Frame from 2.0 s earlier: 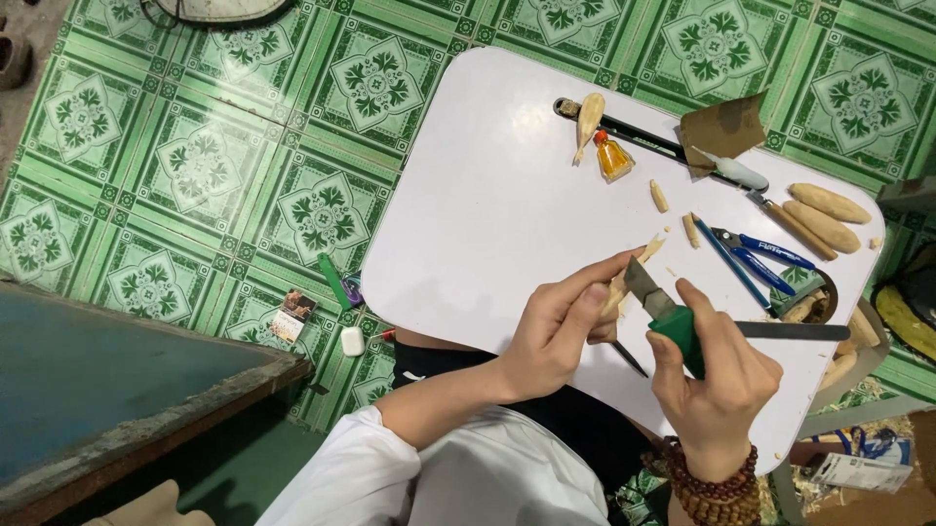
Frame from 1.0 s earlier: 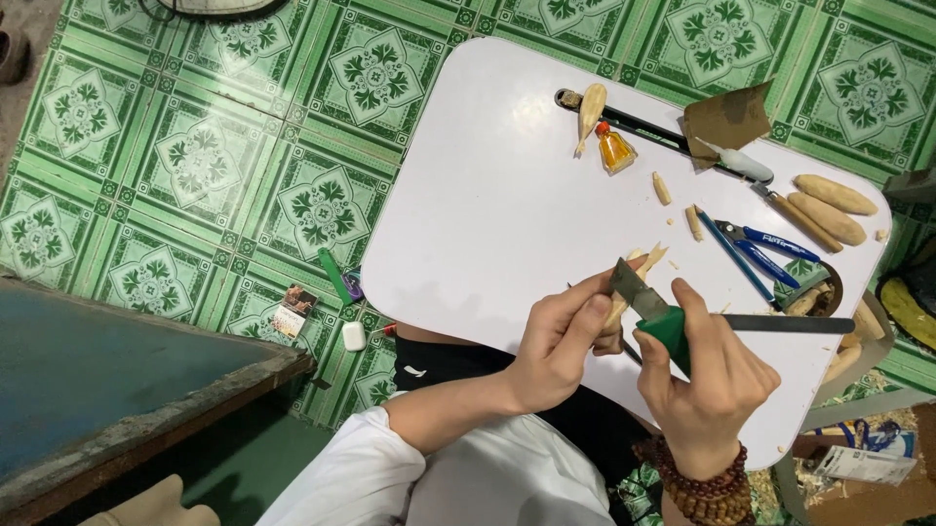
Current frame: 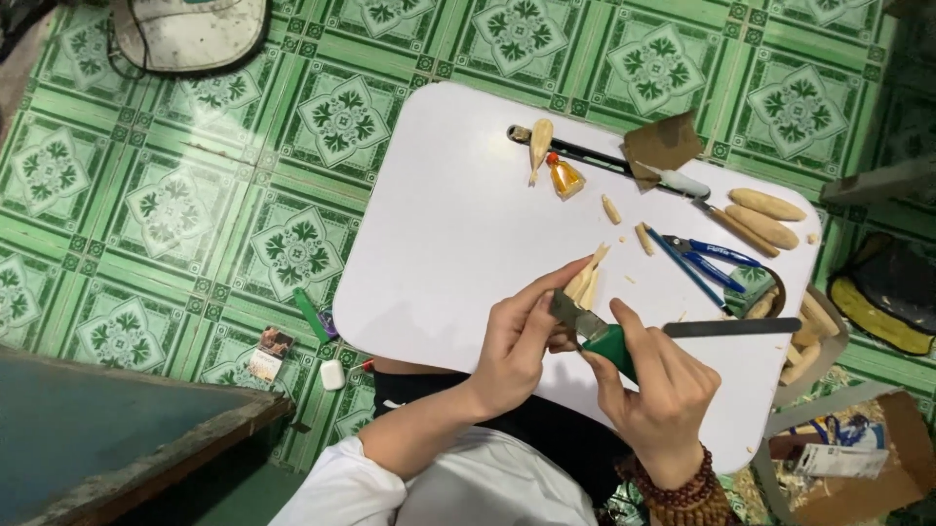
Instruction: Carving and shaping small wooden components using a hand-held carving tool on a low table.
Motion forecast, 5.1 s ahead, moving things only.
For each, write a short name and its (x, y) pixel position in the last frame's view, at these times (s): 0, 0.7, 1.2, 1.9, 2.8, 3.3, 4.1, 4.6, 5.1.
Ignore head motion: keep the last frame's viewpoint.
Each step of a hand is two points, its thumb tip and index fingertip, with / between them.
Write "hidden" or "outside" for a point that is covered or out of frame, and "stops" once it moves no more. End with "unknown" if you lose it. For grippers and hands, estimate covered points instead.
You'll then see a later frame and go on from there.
green-handled utility knife: (603, 339) (620, 343) (628, 343) (642, 334) (638, 344) (641, 347) (645, 338) (638, 348) (635, 354)
fish-shaped wooden piece with forked tail: (584, 281) (588, 283) (595, 293) (596, 302) (621, 280) (627, 291) (614, 307) (616, 296) (621, 304)
left hand: (553, 296)/(588, 262) (565, 305)/(594, 265) (571, 314)/(600, 271) (572, 318)/(600, 287) (597, 282)/(636, 256) (596, 307)/(634, 273) (590, 317)/(627, 284) (587, 308)/(625, 278) (590, 317)/(631, 286)
right hand: (589, 351)/(615, 303) (605, 353)/(633, 309) (613, 354)/(639, 310) (624, 347)/(654, 301) (623, 355)/(642, 322) (624, 361)/(650, 317) (627, 351)/(655, 307) (619, 356)/(647, 317) (618, 367)/(647, 321)

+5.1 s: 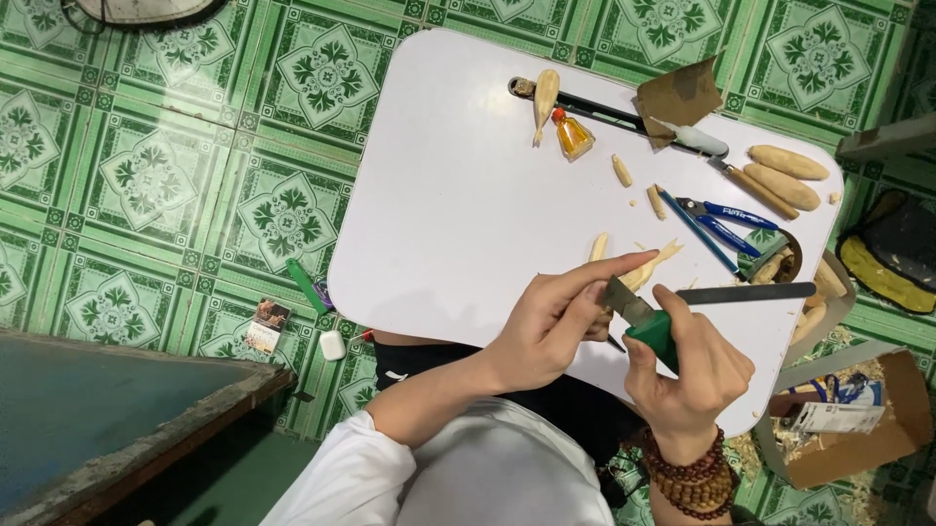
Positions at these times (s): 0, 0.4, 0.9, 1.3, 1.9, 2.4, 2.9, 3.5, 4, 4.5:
green-handled utility knife: (649, 326) (652, 319) (694, 333) (728, 302) (730, 301) (714, 276) (793, 305) (896, 284) (880, 282) (872, 322)
fish-shaped wooden piece with forked tail: (638, 275) (629, 270) (622, 271) (641, 275) (633, 279) (638, 274) (683, 260) (829, 200) (810, 199) (802, 209)
left hand: (603, 290)/(649, 254) (595, 288)/(637, 251) (596, 283)/(637, 242) (610, 289)/(649, 251) (607, 286)/(648, 254) (618, 286)/(660, 252) (648, 285)/(690, 252) (786, 236)/(869, 177) (764, 232)/(834, 170) (764, 247)/(826, 178)
right hand: (632, 340)/(662, 291) (633, 331)/(664, 285) (660, 333)/(685, 292) (649, 277)/(655, 272) (651, 286)/(648, 278) (636, 276)/(634, 276) (698, 280)/(698, 280) (809, 222)/(819, 205) (803, 219)/(808, 212) (801, 242)/(808, 225)

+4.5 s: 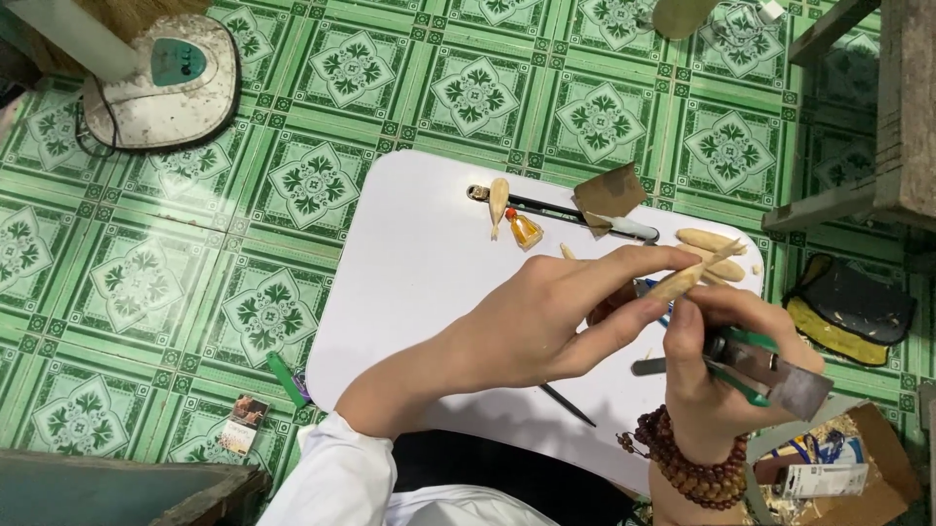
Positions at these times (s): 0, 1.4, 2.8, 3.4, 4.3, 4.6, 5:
green-handled utility knife: (760, 367) (772, 365) (777, 376) (654, 302) (679, 293) (651, 302) (658, 301)
fish-shaped wooden piece with forked tail: (684, 279) (679, 278) (682, 289) (648, 232) (667, 233) (636, 229) (643, 234)
left hand: (656, 310)/(686, 257) (651, 303)/(685, 256) (646, 314)/(684, 270) (594, 255)/(651, 212) (610, 264)/(662, 222) (584, 257)/(632, 217) (595, 261)/(645, 220)
right hand: (695, 305)/(702, 291) (695, 304)/(703, 287) (701, 308)/(713, 300) (632, 323)/(664, 254) (658, 316)/(696, 249) (633, 323)/(668, 256) (648, 322)/(681, 254)

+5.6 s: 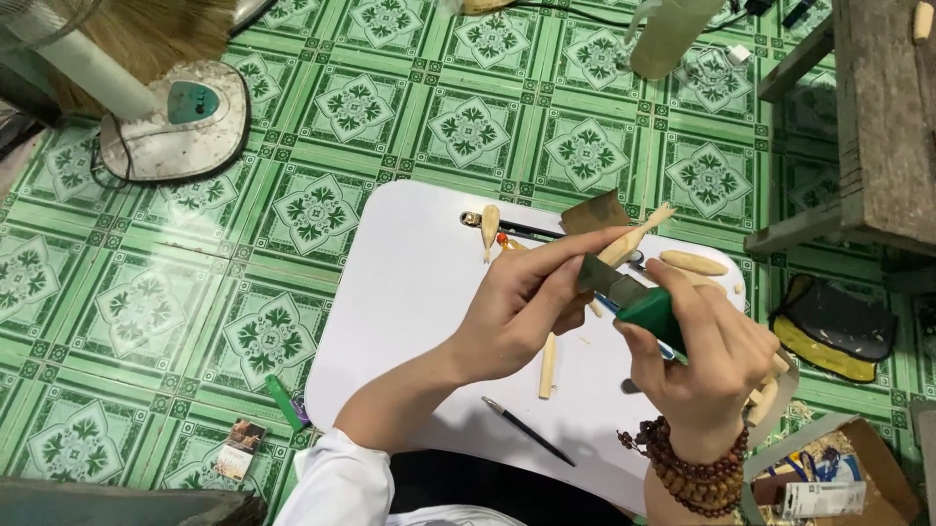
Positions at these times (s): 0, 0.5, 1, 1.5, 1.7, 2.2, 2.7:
green-handled utility knife: (643, 305) (637, 315) (675, 302) (702, 293) (672, 301) (698, 302) (760, 334)
fish-shaped wooden piece with forked tail: (626, 244) (618, 245) (628, 260) (642, 271) (632, 259) (643, 282) (655, 307)
left hand: (580, 265)/(628, 234) (573, 266)/(626, 224) (591, 280)/(632, 234) (603, 293)/(643, 245) (599, 283)/(638, 227) (603, 302)/(646, 251) (632, 327)/(666, 289)
right hand: (626, 324)/(653, 268) (618, 334)/(649, 271) (651, 327)/(684, 263) (678, 315)/(710, 250) (655, 324)/(683, 260) (677, 328)/(711, 261) (670, 308)/(671, 305)

